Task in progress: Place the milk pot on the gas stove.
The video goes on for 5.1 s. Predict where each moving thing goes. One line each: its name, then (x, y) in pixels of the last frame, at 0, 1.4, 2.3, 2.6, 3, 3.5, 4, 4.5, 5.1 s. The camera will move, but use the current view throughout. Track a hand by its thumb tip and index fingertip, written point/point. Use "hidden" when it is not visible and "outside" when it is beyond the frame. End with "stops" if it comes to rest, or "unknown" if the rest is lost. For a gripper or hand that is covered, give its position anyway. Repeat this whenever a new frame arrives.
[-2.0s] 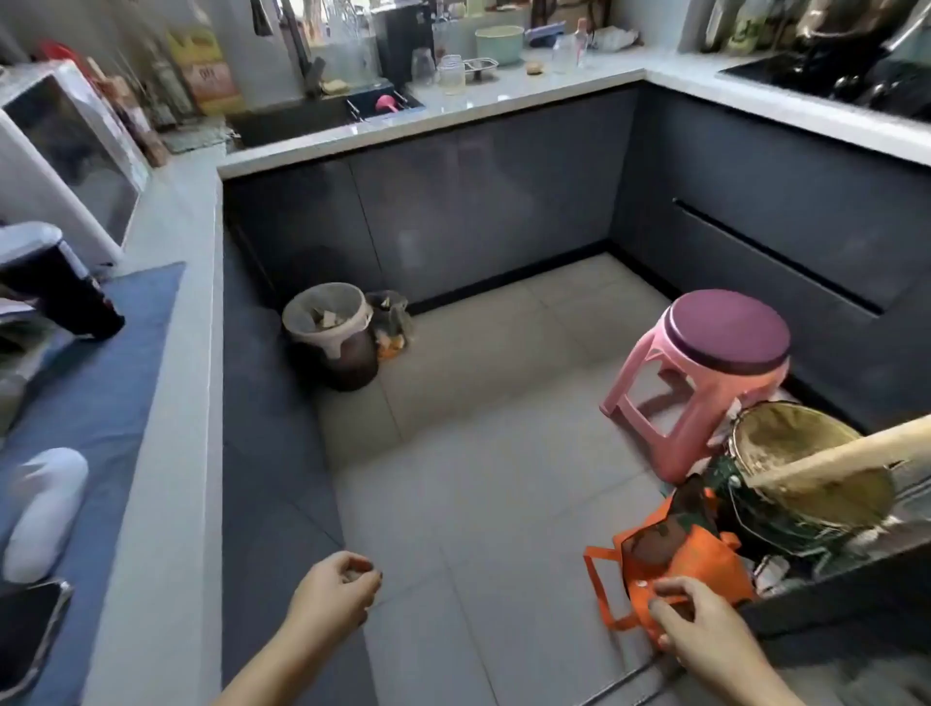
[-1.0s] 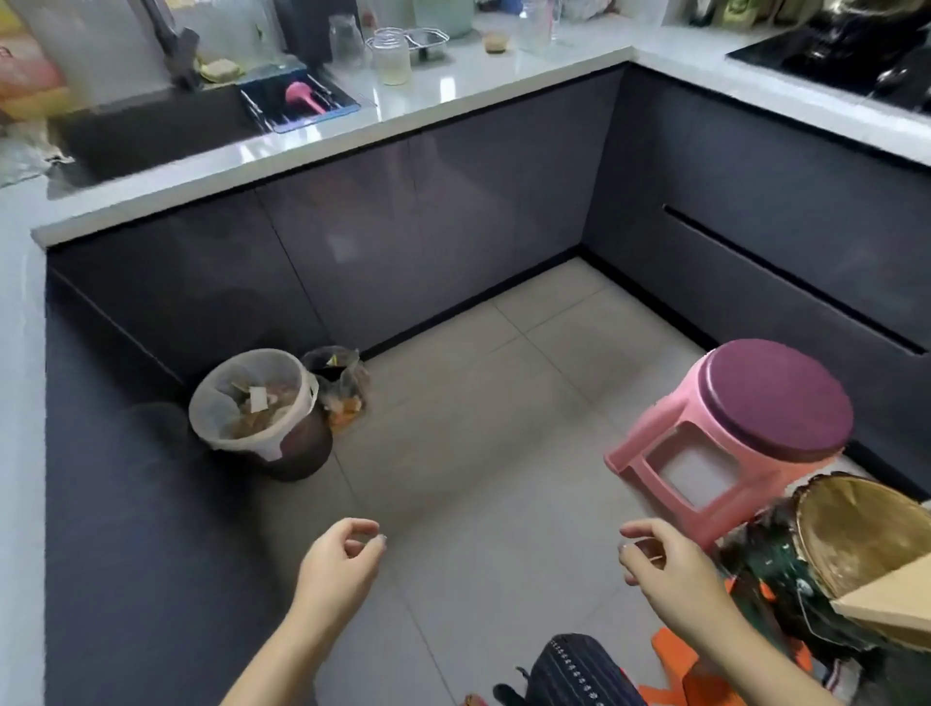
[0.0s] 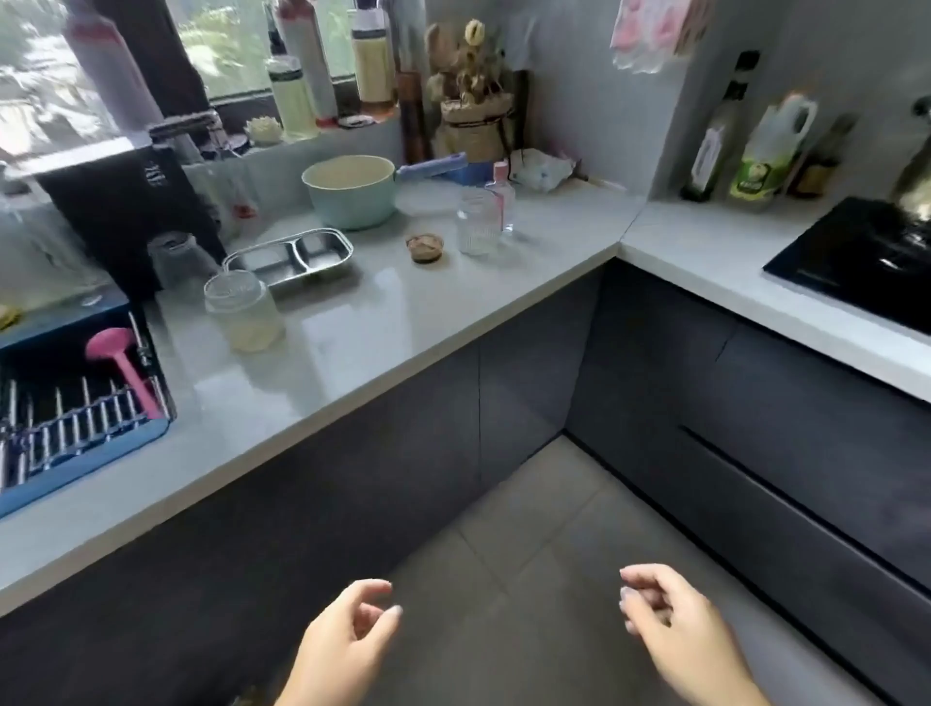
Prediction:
pale green milk pot with purple handle: (351, 192) (351, 192) (365, 168) (416, 55) (622, 79) outside outside outside outside
left hand: (403, 612)/(404, 596) (441, 209)/(429, 189) (388, 192)/(350, 191) (437, 98)/(383, 68) (624, 143)/(580, 101) outside outside outside outside
right hand: (616, 603)/(611, 591) (515, 174)/(514, 161) (437, 175)/(434, 175) (498, 92)/(488, 101) (668, 160)/(691, 165) outside outside outside outside

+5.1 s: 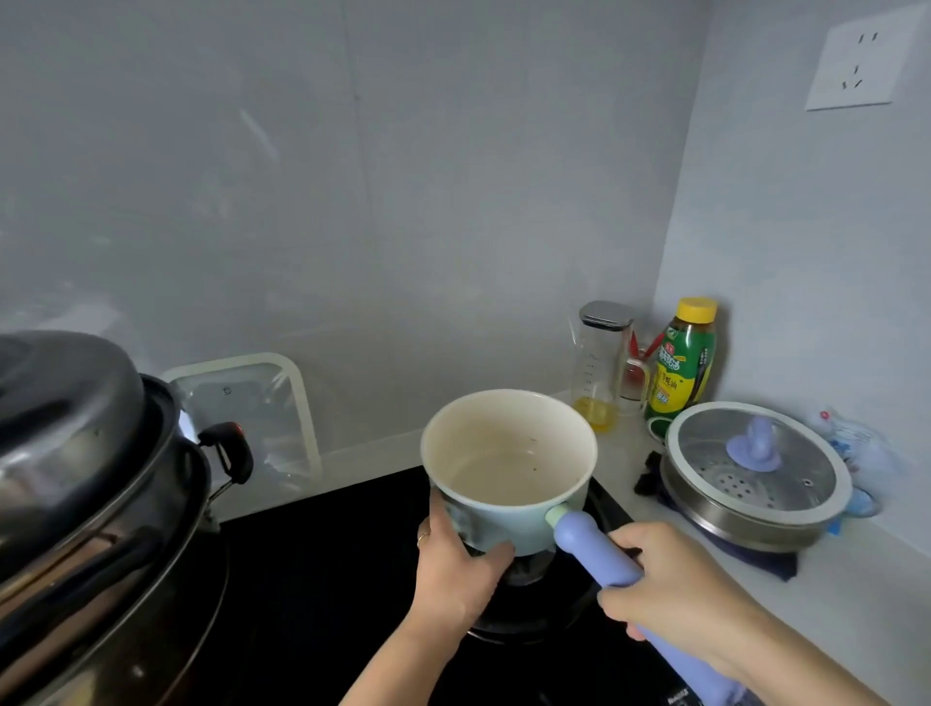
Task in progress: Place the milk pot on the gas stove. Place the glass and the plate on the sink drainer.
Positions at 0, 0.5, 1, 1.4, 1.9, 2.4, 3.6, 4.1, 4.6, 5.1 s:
pale green milk pot with purple handle: (509, 469) (521, 487) hidden hidden hidden hidden hidden hidden hidden hidden
left hand: (517, 549)/(457, 478) (478, 580)/(413, 513) unknown
right hand: (608, 596)/(637, 577) (518, 581)/(512, 502) unknown

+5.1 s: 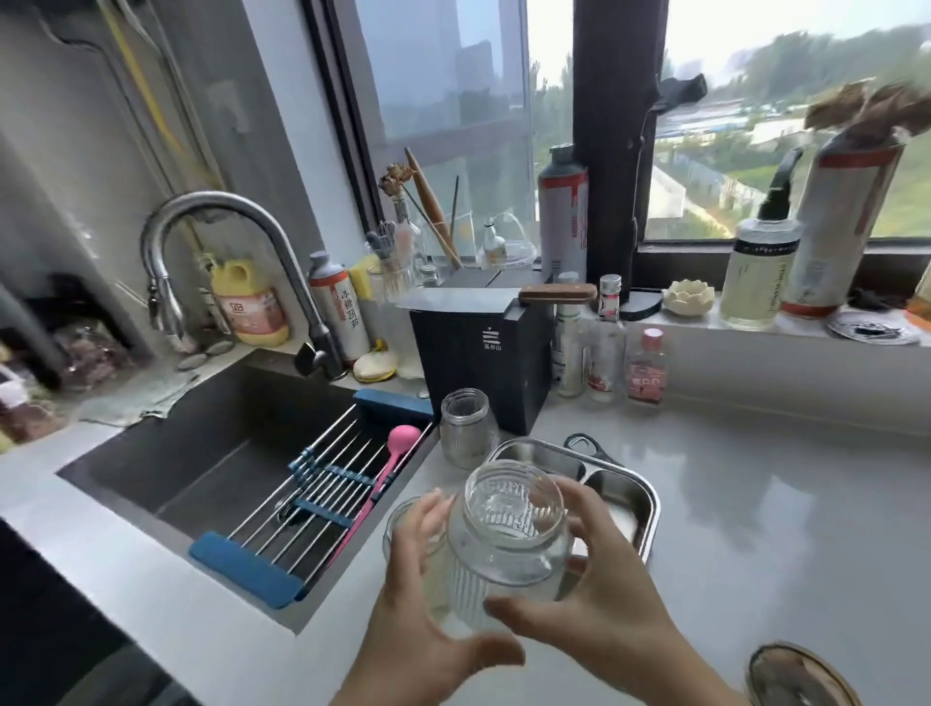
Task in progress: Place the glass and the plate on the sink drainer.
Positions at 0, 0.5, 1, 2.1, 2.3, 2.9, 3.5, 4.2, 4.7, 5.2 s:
ribbed glass jar: (506, 546) (237, 467) (345, 421) (360, 418) stops
ribbed glass jar: (413, 542) (413, 542) (413, 542) (435, 547) (401, 516) (318, 448) (334, 451) stops
ribbed glass jar: (468, 428) (468, 428) (468, 428) (468, 428) (468, 428) (468, 428) (468, 428) (476, 426) (379, 429) (294, 484)
left hand: (542, 669)/(446, 490) (252, 518)/(222, 450) (360, 427)/(335, 397) (437, 605)/(442, 500) (403, 575)/(394, 485) (338, 455)/(313, 417) (351, 457)/(336, 429) (490, 459)/(452, 412) (393, 457)/(363, 408) (316, 489)/(286, 441)
right hand: (485, 619)/(511, 488) (245, 500)/(290, 421) (378, 506)/(416, 454) (469, 535)/(445, 522) (458, 545)/(450, 521) (451, 588)/(474, 585) (441, 545)/(475, 571) (451, 585)/(453, 572) (453, 576)/(472, 565) (442, 551)/(478, 570)

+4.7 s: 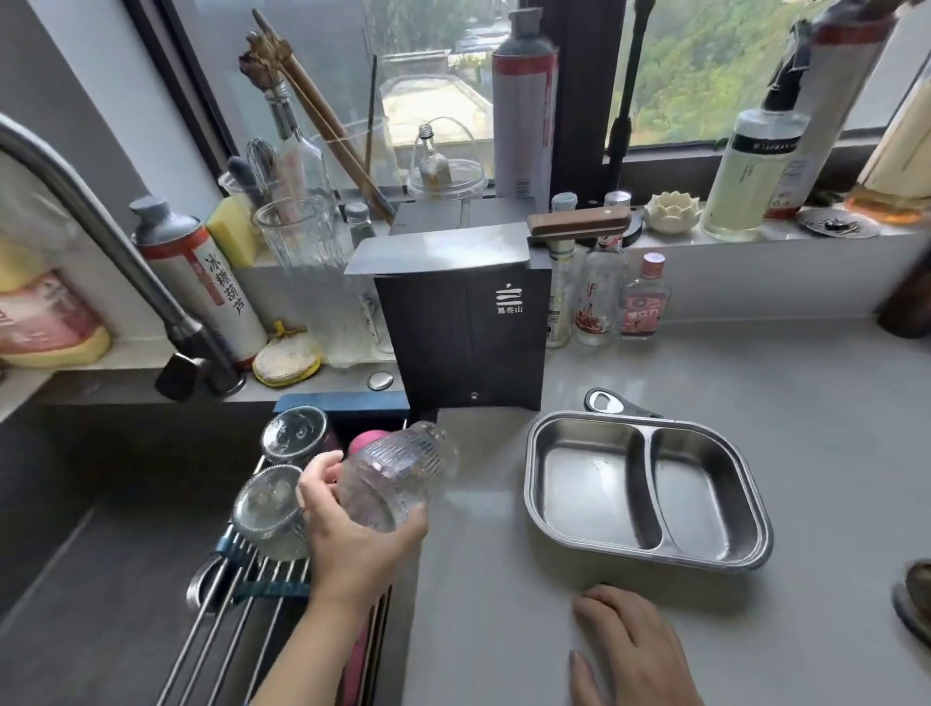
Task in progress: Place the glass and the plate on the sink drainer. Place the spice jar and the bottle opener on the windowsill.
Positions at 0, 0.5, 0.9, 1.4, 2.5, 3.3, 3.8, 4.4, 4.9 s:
ribbed glass jar: (396, 475) (252, 585) (265, 572) (244, 598) stops
two-compartment steel plate: (647, 489) (647, 489) (647, 489) (645, 488) (247, 481) (251, 458) stops
small round spice jar with gold rim: (915, 600) (915, 600) (915, 600) (915, 600) (915, 600) (915, 600) outside (634, 577) (598, 560)
left hand: (429, 507)/(353, 447) (290, 578)/(208, 525) (308, 571)/(235, 524) (556, 493)/(533, 486) (233, 572)/(232, 571) (428, 561)/(384, 550) (710, 653)/(714, 608) (631, 612)/(624, 568) (637, 579)/(605, 511)
right hand: (577, 640)/(575, 605) (573, 625)/(579, 606) (581, 634)/(584, 607) (697, 622)/(699, 583) (548, 640)/(538, 609) (569, 647)/(556, 603) (914, 649)/outside (611, 619)/(641, 506) (639, 442)/(656, 412)

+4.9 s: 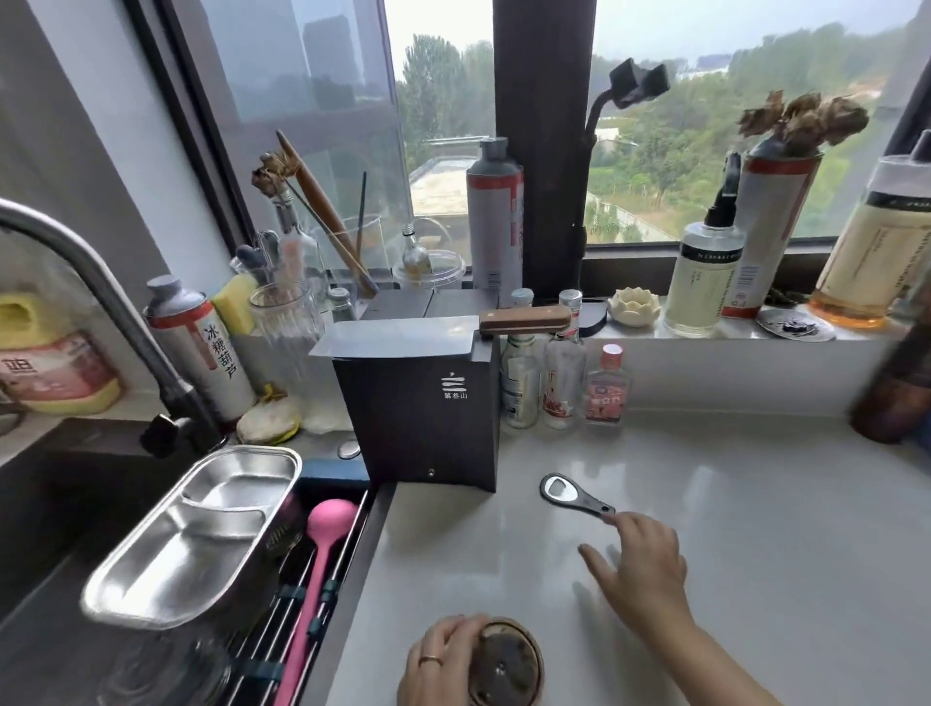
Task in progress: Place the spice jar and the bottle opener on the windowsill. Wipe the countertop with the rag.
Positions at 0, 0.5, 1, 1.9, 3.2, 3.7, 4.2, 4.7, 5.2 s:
small round spice jar with gold rim: (503, 665) (479, 594) (376, 288) (390, 293) hidden hidden hidden hidden (399, 297)
black bottle opener: (573, 496) (549, 509) (460, 299) (450, 297) stops
left hand: (534, 692)/(519, 611) (455, 566)/(450, 539) (417, 304)/(380, 250) (401, 312)/(380, 276) outside outside outside outside outside
right hand: (578, 536)/(601, 505) (570, 565)/(581, 535) (487, 303)/(495, 291) (462, 300)/(467, 280) outside outside outside outside outside

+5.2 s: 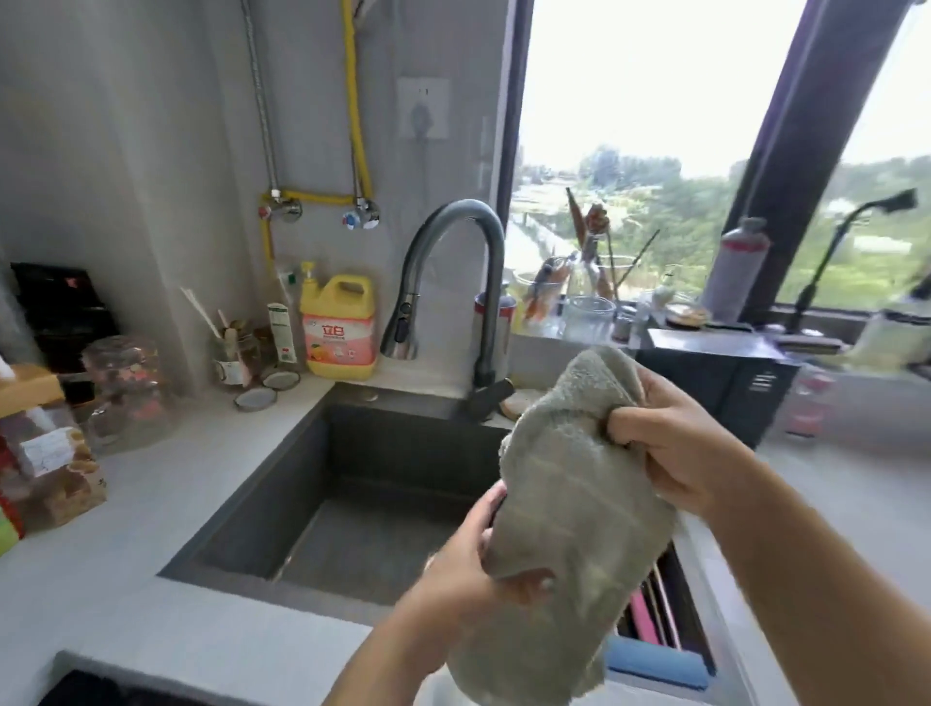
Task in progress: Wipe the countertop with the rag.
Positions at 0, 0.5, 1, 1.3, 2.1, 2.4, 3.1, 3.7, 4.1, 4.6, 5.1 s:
grey-green rag: (567, 524) outside outside outside outside outside outside outside outside outside (917, 498)
left hand: (556, 596)/(521, 489) outside outside outside outside outside outside outside outside/(904, 602) outside/(853, 557) (904, 588)/(820, 536)
right hand: (612, 448)/(580, 403) outside outside outside outside outside outside outside outside (921, 584)/(885, 546) (863, 490)/(853, 473)

